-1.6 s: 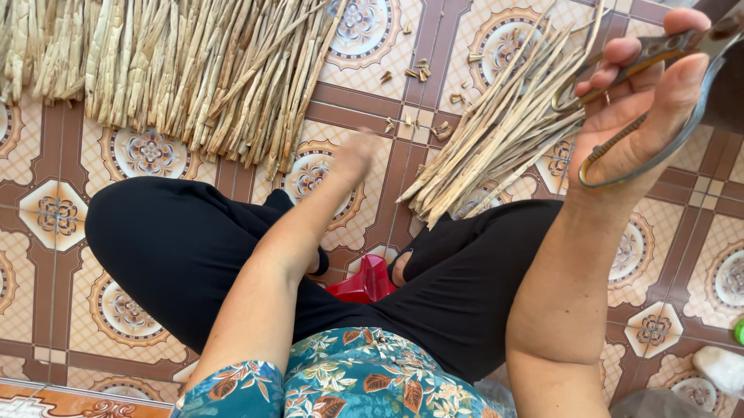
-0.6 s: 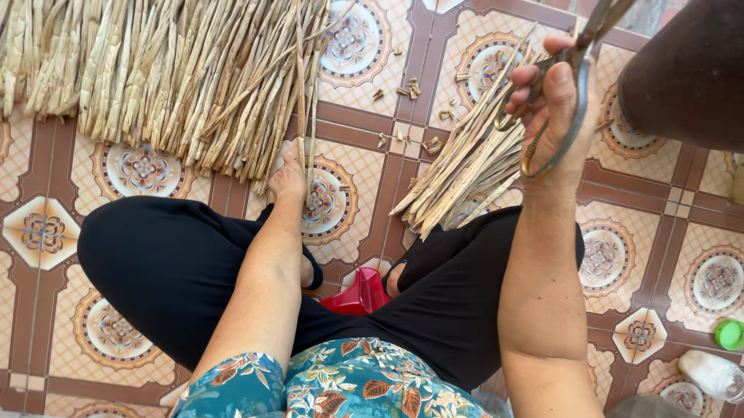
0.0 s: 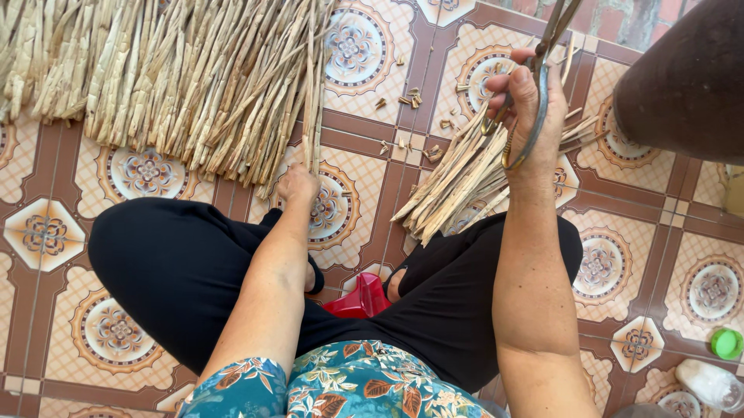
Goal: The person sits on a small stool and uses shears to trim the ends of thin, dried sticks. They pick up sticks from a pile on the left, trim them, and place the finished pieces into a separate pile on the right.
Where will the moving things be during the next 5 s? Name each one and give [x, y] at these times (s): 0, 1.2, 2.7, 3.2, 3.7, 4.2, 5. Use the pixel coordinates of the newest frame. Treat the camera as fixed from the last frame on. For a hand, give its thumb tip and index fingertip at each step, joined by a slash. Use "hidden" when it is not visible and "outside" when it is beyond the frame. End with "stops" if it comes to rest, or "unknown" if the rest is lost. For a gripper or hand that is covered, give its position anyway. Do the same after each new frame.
large metal shears: [535, 75] [445, 136] [406, 157] [402, 154] [398, 153] [429, 126] [668, 117]
dried stick: [309, 104] [364, 175] [384, 197] [385, 202] [381, 209] [359, 170] [502, 155]
left hand: [311, 175]/[301, 170] [369, 137]/[380, 113] [388, 162]/[388, 150] [386, 161]/[385, 153] [381, 154]/[380, 150] [357, 137]/[358, 123] [459, 229]/[475, 221]
right hand: [523, 70]/[517, 55] [405, 173]/[428, 113] [365, 200]/[399, 134] [366, 202]/[400, 137] [367, 198]/[394, 134] [420, 142]/[409, 116] [727, 121]/[674, 84]

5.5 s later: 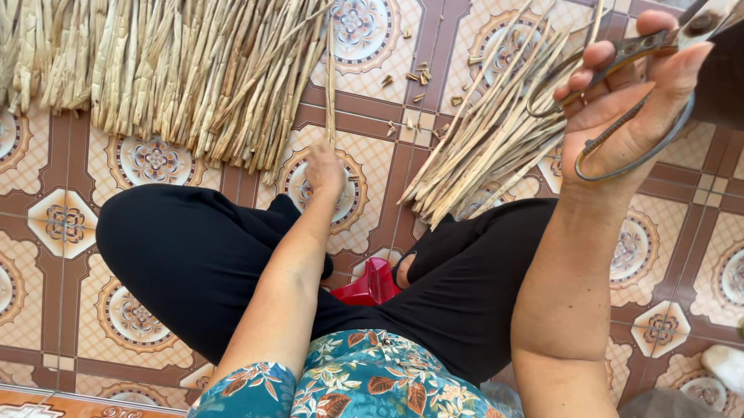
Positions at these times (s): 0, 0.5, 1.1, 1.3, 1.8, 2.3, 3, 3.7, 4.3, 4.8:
large metal shears: [639, 72] [601, 61] [546, 94] [458, 119] [374, 158] [370, 165] [370, 167] [374, 154] [492, 106] [654, 93]
dried stick: [330, 87] [323, 100] [326, 135] [294, 222] [274, 256] [275, 273] [281, 276] [273, 259] [300, 215] [492, 158]
left hand: [341, 162]/[329, 150] [329, 162]/[312, 159] [362, 107]/[370, 84] [335, 125]/[339, 107] [333, 147]/[324, 139] [339, 161]/[327, 152] [341, 168]/[337, 163] [331, 156]/[324, 146] [373, 172]/[378, 163] [442, 193]/[456, 191]
right hand: [694, 84]/[633, 56] [633, 62]/[582, 43] [535, 97]/[520, 61] [421, 151]/[429, 102] [343, 201]/[367, 131] [339, 208]/[361, 145] [339, 210]/[363, 146] [347, 200]/[364, 142] [473, 110]/[467, 84] [695, 83]/[638, 63]

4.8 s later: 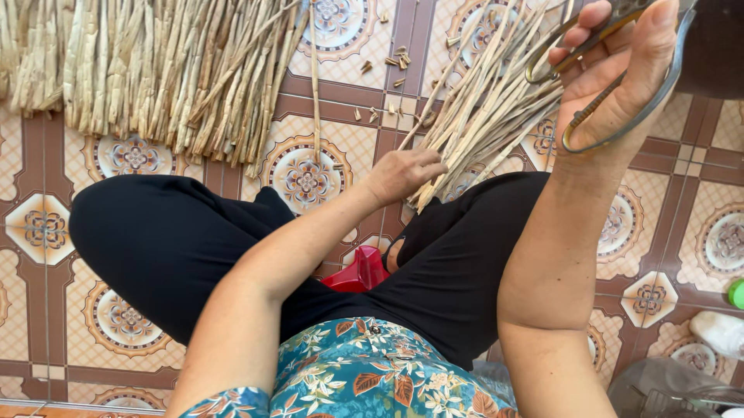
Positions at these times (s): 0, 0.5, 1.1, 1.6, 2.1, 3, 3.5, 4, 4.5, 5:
large metal shears: [628, 46] [593, 17] [574, 20] [472, 60] [362, 128] [355, 135] [351, 132] [374, 123] [578, 48] [630, 49]
dried stick: [315, 81] [314, 65] [338, 37] [319, 152] [251, 215] [249, 250] [250, 245] [256, 212] [304, 143] [468, 133]
left hand: [430, 172]/[443, 169] [329, 152]/[335, 139] [369, 113]/[376, 103] [327, 80]/[326, 38] [312, 124]/[313, 98] [318, 137]/[319, 123] [312, 131]/[316, 118] [303, 113]/[303, 103] [398, 168]/[405, 164] [429, 204]/[442, 200]
right hand: [666, 31]/[611, 19] [602, 15]/[581, 3] [572, 12]/outside [430, 86]/[440, 44] [329, 175]/[353, 103] [321, 181]/[347, 119] [320, 183]/[344, 115] [338, 160]/[354, 104] [587, 37]/[559, 13] [663, 44]/[623, 15]

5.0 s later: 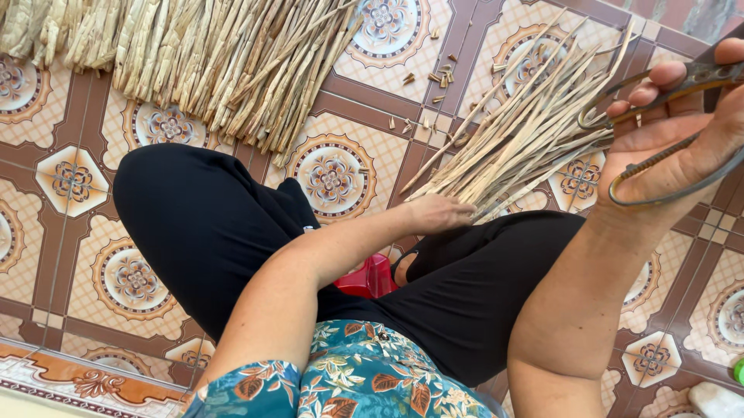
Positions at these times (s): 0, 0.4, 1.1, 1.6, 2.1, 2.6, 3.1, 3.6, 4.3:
large metal shears: [692, 104] [663, 87] [645, 69] [626, 66] [545, 85] [506, 98] [460, 123] [426, 131] [422, 136]
dried stick: hidden hidden [331, 61] [355, 57] [420, 110] [434, 130] [403, 164] [402, 176] [406, 180]
left hand: [451, 218]/[464, 216] [326, 121]/[327, 113] [304, 124]/[294, 118] [364, 78]/[367, 65] [420, 123]/[432, 111] [423, 140]/[431, 118] [410, 124]/[408, 112] [396, 123]/[392, 112] [396, 126]/[398, 114]
right hand: [727, 105]/[689, 71] [685, 93]/[649, 71] [655, 70]/[620, 62] [635, 62]/[603, 46] [488, 107]/[516, 60] [446, 124]/[476, 80] [409, 143]/[438, 105] [387, 170]/[425, 109] [381, 179]/[417, 120]

